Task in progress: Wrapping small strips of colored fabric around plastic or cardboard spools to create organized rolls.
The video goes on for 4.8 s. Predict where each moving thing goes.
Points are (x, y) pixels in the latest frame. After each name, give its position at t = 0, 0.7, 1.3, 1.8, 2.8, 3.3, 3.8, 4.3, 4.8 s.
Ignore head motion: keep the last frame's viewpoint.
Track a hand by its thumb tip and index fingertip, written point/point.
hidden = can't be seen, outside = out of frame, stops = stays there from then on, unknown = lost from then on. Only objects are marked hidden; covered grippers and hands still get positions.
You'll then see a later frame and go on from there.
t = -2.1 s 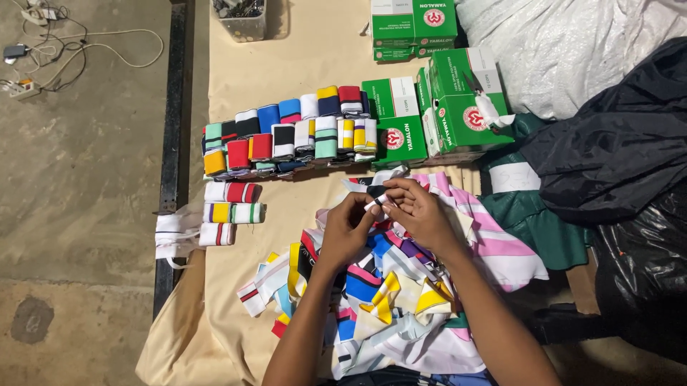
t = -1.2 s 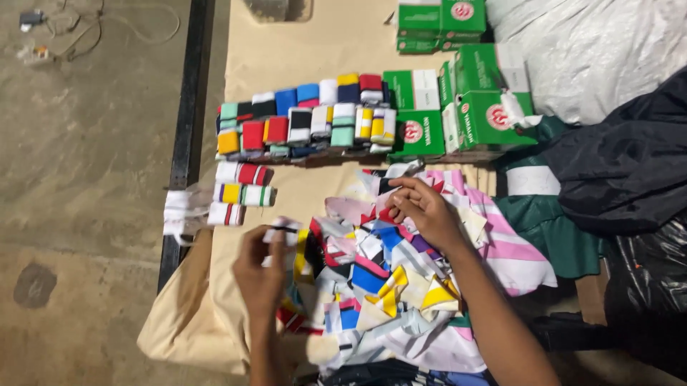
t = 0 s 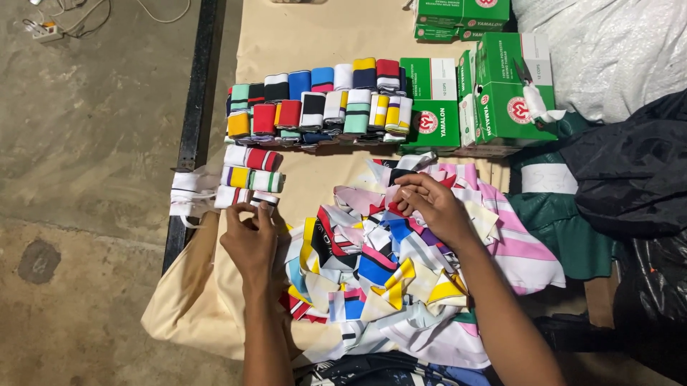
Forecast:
red and pale pink fabric strip: (363, 202) (363, 202) (363, 202) (375, 201) (395, 193) (407, 201) (412, 180) (407, 185) (410, 187)
left hand: (264, 206)/(252, 211) (275, 205)/(261, 213) (285, 203)/(275, 204) (365, 208)/(362, 201) (398, 173)/(421, 171) (409, 177)/(430, 152) (409, 191)/(408, 183) (395, 190)/(404, 183) (408, 195)/(406, 183)
right hand: (403, 192)/(397, 181) (403, 191)/(395, 182) (405, 191)/(397, 182) (397, 206)/(394, 202) (420, 239)/(427, 241) (402, 200)/(404, 181) (415, 187)/(414, 181) (421, 186)/(414, 183) (417, 187)/(417, 169)

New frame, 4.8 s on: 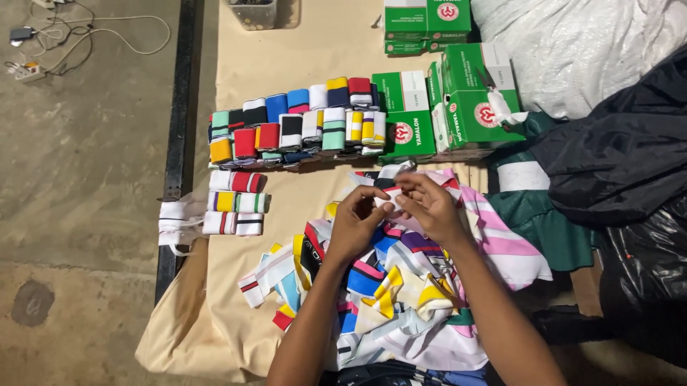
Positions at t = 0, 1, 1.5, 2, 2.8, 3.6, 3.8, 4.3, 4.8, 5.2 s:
red and pale pink fabric strip: (391, 198) (393, 208) (399, 211) (399, 207) (385, 194) (383, 193) (390, 192) (391, 203) stops
left hand: (389, 206)/(386, 195) (388, 212)/(393, 198) (377, 210)/(384, 194) (396, 212)/(394, 207) (394, 204)/(388, 197) (382, 202)/(379, 191) (385, 202)/(385, 190) (371, 194)/(383, 195) (379, 198)/(386, 198) (380, 199)/(386, 197)
right hand: (398, 198)/(396, 181) (400, 203)/(392, 193) (410, 202)/(401, 201) (415, 205)/(401, 185) (396, 198)/(394, 175) (395, 194)/(396, 171) (396, 193)/(397, 172) (399, 193)/(394, 179) (398, 195)/(394, 183) (400, 197)/(397, 188)

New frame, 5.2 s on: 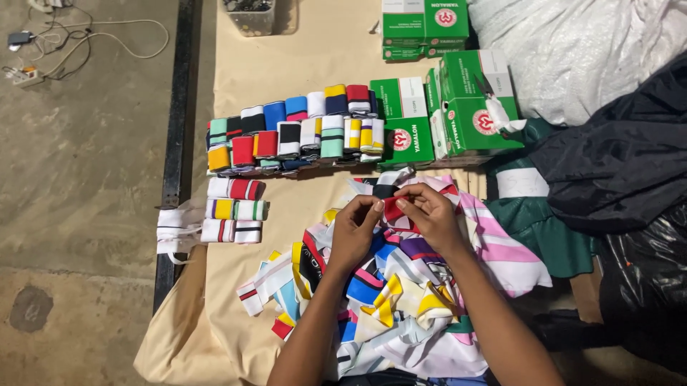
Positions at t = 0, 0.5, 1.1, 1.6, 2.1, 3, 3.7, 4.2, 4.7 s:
red and pale pink fabric strip: (394, 208) (394, 210) (392, 204) (393, 196) (389, 195) (396, 210) (390, 205) (387, 197) (387, 203)
left hand: (379, 202)/(385, 200) (380, 205)/(384, 199) (385, 205)/(388, 199) (392, 209)/(389, 200) (384, 206)/(383, 193) (389, 212)/(384, 194) (387, 213)/(383, 201) (385, 210)/(384, 204) (397, 217)/(392, 208)
right hand: (399, 201)/(396, 192) (395, 206)/(394, 193) (390, 206)/(390, 187) (399, 206)/(397, 200) (400, 205)/(396, 197) (410, 201)/(398, 195) (395, 210)/(395, 196) (396, 206)/(391, 199) (398, 210)/(396, 206)

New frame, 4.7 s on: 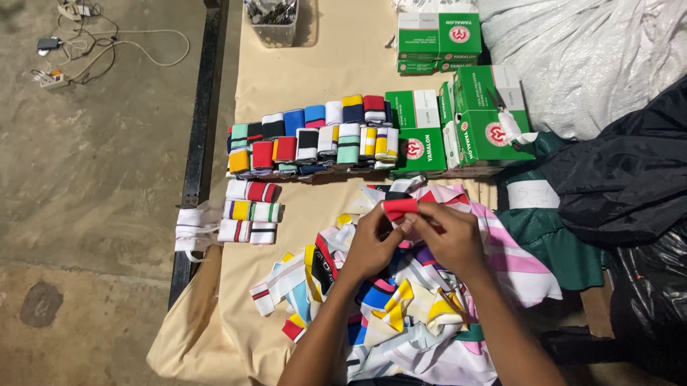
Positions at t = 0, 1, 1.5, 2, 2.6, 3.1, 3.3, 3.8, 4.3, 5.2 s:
red and pale pink fabric strip: (400, 208) (512, 170) (460, 187) (438, 195) (413, 201) (413, 217) (410, 219) (407, 216) (403, 209) (404, 209)
left hand: (411, 222)/(405, 212) (424, 282)/(423, 287) (423, 298)/(410, 303) (419, 252)/(412, 232) (402, 210)/(404, 200) (396, 214)/(404, 211) (401, 214)/(399, 202) (402, 215)/(398, 199) (402, 216)/(404, 211) (393, 214)/(401, 205)
right hand: (411, 215)/(409, 211) (532, 169)/(534, 155) (458, 195)/(458, 183) (437, 201)/(438, 195) (418, 211)/(414, 202) (431, 216)/(420, 206) (421, 216)/(417, 208) (414, 216)/(414, 199) (416, 216)/(413, 207) (421, 217)/(415, 210)

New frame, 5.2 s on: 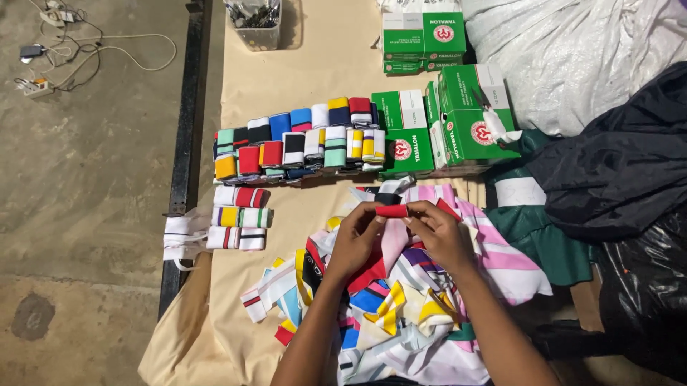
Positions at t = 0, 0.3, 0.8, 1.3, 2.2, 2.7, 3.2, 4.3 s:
red and pale pink fabric strip: (392, 212) (393, 224) (393, 219) (393, 210) (395, 227) (393, 215) (427, 195) (422, 191)
left hand: (381, 218)/(388, 209) (384, 218)/(391, 209) (395, 225)/(393, 215) (389, 221)/(388, 207) (389, 232)/(387, 214) (391, 223)/(379, 193) (405, 246)/(404, 240) (395, 255)/(385, 237)
right hand: (408, 220)/(403, 213) (412, 216)/(401, 209) (404, 217)/(404, 202) (400, 220)/(395, 216) (421, 224)/(402, 217) (398, 227)/(393, 217) (437, 200)/(437, 192) (429, 195)/(428, 188)

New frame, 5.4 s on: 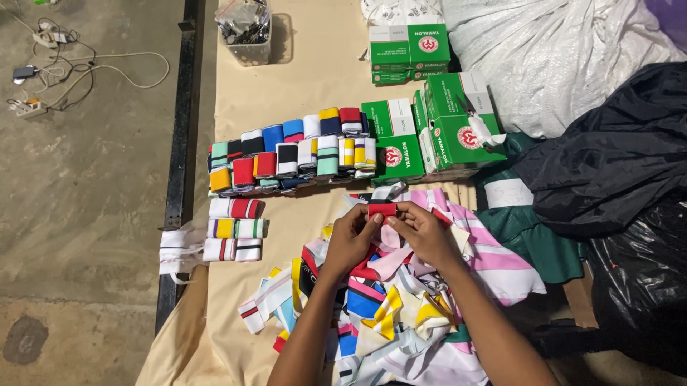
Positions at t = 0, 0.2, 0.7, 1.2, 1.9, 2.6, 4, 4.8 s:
red and pale pink fabric strip: (382, 210) (380, 212) (381, 222) (380, 216) (379, 227) (384, 218) (385, 208) (387, 216)
left hand: (380, 216)/(382, 213) (379, 216)/(381, 213) (379, 217)/(382, 217) (375, 215)/(378, 213) (375, 231)/(377, 218) (378, 221)/(375, 203) (379, 220)/(379, 208) (388, 225)/(375, 187)
right hand: (390, 219)/(385, 208) (389, 224)/(386, 206) (389, 216)/(383, 213) (385, 222)/(381, 217) (391, 225)/(384, 215) (394, 219)/(389, 194) (389, 218)/(383, 216) (388, 219)/(381, 213)

